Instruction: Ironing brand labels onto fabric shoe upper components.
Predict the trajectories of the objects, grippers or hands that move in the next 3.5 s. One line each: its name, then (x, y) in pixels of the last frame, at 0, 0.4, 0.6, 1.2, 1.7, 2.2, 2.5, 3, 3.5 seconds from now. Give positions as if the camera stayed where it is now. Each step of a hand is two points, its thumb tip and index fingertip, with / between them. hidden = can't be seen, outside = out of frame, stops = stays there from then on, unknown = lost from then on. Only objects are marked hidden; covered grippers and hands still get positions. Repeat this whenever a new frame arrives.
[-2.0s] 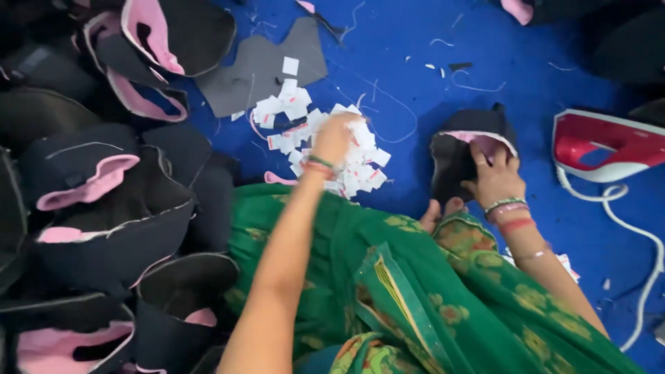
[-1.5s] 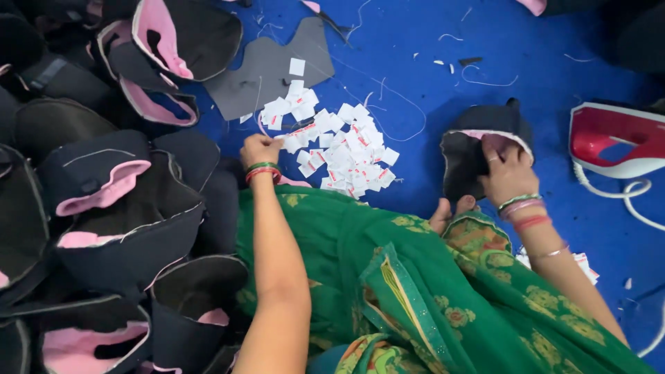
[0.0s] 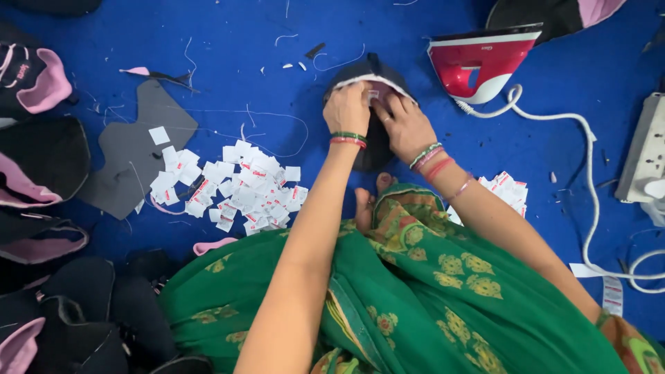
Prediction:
red and white electric iron: (480, 64) (480, 64) (480, 64) (480, 64) (462, 94) (424, 115) (411, 132) (415, 134) (409, 122)
black shoe upper with pink lining: (370, 104) (374, 104) (373, 96) stops
left hand: (365, 92)/(364, 92) (356, 117)/(366, 90) (357, 102)/(369, 76) (362, 102)/(368, 75) (364, 101)/(369, 75) (363, 99)/(370, 72) (363, 100)/(367, 74) (368, 115)/(360, 80) (368, 124)/(351, 79)
right hand: (389, 128)/(375, 100) (392, 120)/(377, 93) (390, 107)/(377, 82) (438, 134)/(463, 117) (461, 121)/(485, 111) (393, 100)/(410, 69) (398, 108)/(413, 77) (400, 114)/(408, 83) (389, 105)/(396, 74)

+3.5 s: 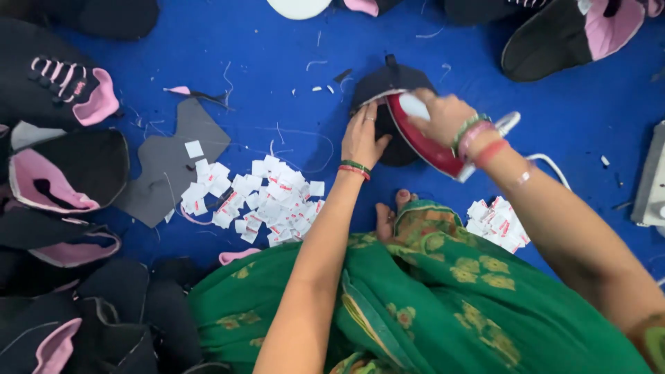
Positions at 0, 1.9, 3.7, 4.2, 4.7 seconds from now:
red and white electric iron: (432, 132) (541, 52) (521, 112) stops
black shoe upper with pink lining: (64, 247) (64, 247) (64, 247) (64, 247) (19, 185)
right hand: (410, 120)/(416, 92) (514, 80)/(537, 68) (430, 197)/(427, 174) (464, 178)/(455, 160) (441, 167)/(436, 152)

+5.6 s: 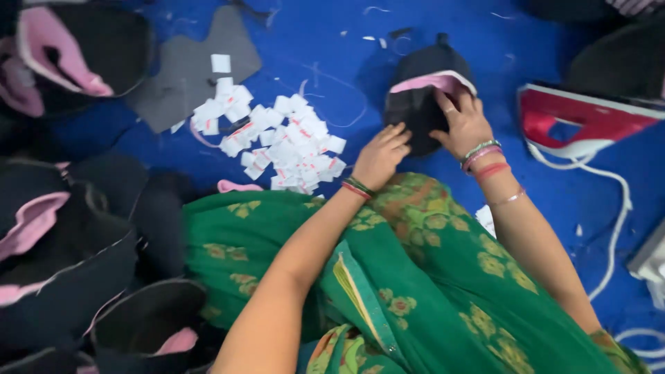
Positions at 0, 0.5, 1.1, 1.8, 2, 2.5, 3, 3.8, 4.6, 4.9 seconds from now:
red and white electric iron: (582, 123) (582, 123) (582, 123) (582, 123) (582, 123) (582, 123) (582, 123) (582, 123) (488, 130) (483, 122)
black shoe upper with pink lining: (428, 99) (432, 92) (420, 96) (408, 98) (410, 97) (413, 102) (414, 104) (420, 103) (425, 96) (426, 98)
small white brand label: hidden (240, 116) (401, 125) (426, 81) stops
left hand: (398, 157)/(404, 150) (245, 125)/(242, 115) (392, 115)/(403, 115) (417, 77)/(421, 75) (420, 81)/(425, 73) (404, 112)/(417, 87) (407, 115)/(418, 87) (414, 111)/(419, 85) stops
right hand: (435, 134)/(439, 89) (432, 133)/(439, 88) (425, 135)/(430, 92) (422, 141)/(433, 83) (429, 123)/(429, 85) (424, 134)/(429, 87) (421, 139)/(426, 86) (513, 156)/(550, 158) (449, 128)/(473, 96) (448, 110)/(469, 82)

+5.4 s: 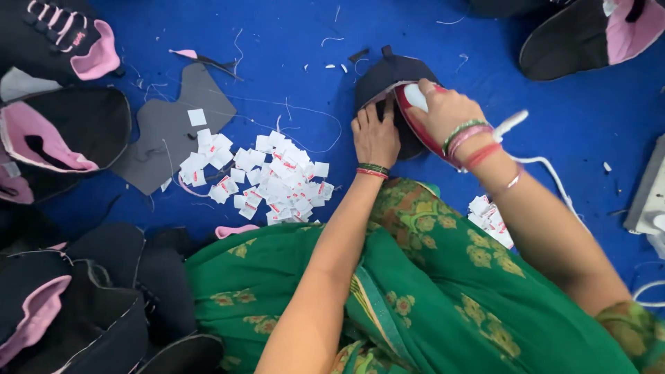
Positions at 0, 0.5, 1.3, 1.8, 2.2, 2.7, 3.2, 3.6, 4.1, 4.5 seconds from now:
red and white electric iron: (436, 123) (448, 143) (442, 147) (427, 120) (425, 123) (425, 117) (512, 150) (481, 70) (515, 92) (554, 73)
black shoe upper with pink lining: (395, 104) (393, 106) (392, 105) (389, 101) (387, 104) (385, 100) outside hidden hidden hidden
black shoe upper with pink lining: (65, 130) (65, 130) (65, 130) (65, 130) (65, 130) (65, 130) (65, 130) (65, 130) (105, 122) (386, 89)
left hand: (390, 123)/(387, 96) (357, 126)/(359, 91) (366, 121)/(361, 89) (366, 121)/(359, 90) (365, 120)/(357, 89) (367, 109)/(357, 92) outside (174, 65)/(153, 44) (108, 161)/(99, 169) (343, 93)/(335, 72)
right hand: (411, 109)/(422, 84) (422, 119)/(434, 92) (414, 132)/(424, 106) (404, 113)/(410, 84) (405, 108)/(420, 84) (397, 106)/(411, 81) (498, 124)/(524, 105) (502, 81)/(510, 55) (513, 121)/(527, 108) (531, 160)/(530, 153)

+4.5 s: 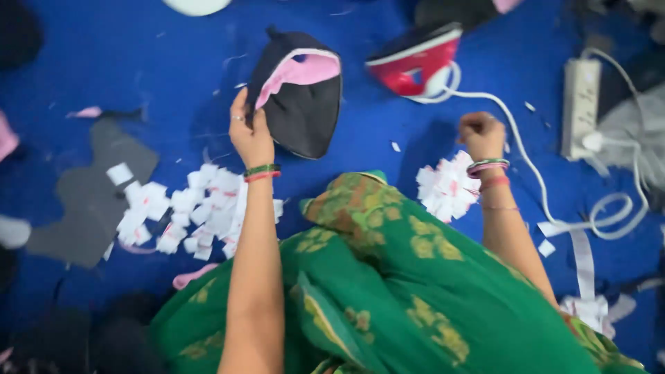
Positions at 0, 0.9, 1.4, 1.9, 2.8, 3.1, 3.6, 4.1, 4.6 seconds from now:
black shoe upper with pink lining: (298, 96) (313, 97) (322, 105) (321, 100) (322, 99) (322, 99) (323, 99) (320, 83) (319, 83)
small white brand label: hidden (398, 148) (316, 88) (309, 78) (308, 84) (316, 79) (313, 80) (311, 67) (310, 67)
left hand: (257, 109)/(242, 90) (376, 143)/(373, 130) (304, 84)/(304, 81) (299, 74)/(298, 71) (299, 114)/(300, 91) (303, 112)/(306, 85) (305, 107)/(304, 81) (304, 95)/(304, 69) (304, 96)/(304, 70)
right hand: (465, 127)/(462, 121) (408, 146)/(406, 142) (329, 137)/(321, 94) (329, 134)/(313, 91) (329, 132)/(316, 82) (326, 132)/(320, 82) (332, 111)/(318, 76) (326, 98)/(316, 66) (326, 99)/(318, 68)

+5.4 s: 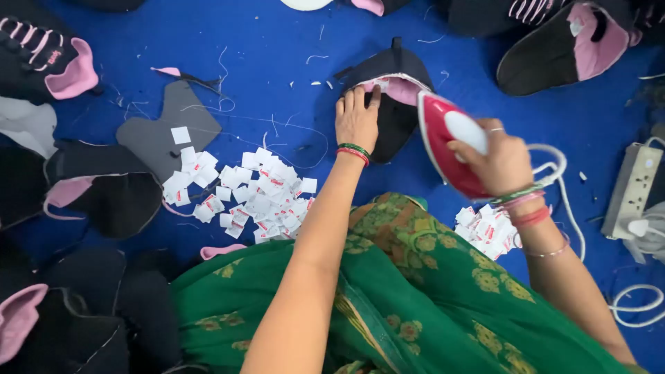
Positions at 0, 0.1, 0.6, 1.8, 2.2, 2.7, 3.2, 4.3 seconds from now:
red and white electric iron: (459, 145) (444, 143) (424, 128) (408, 121) (415, 123) (435, 128) (420, 128) (425, 148)
left hand: (370, 109)/(377, 86) (369, 109)/(377, 86) (371, 112)/(373, 89) (360, 116)/(367, 98) (359, 117)/(367, 119) (357, 116)/(364, 112) (357, 120)/(364, 95) (362, 117)/(366, 91)
right hand: (451, 139)/(481, 119) (431, 136)/(454, 110) (403, 113)/(420, 88) (385, 102)/(392, 79) (393, 117)/(404, 90) (393, 130)/(402, 103) (397, 111)/(413, 88) (391, 126)/(407, 108)

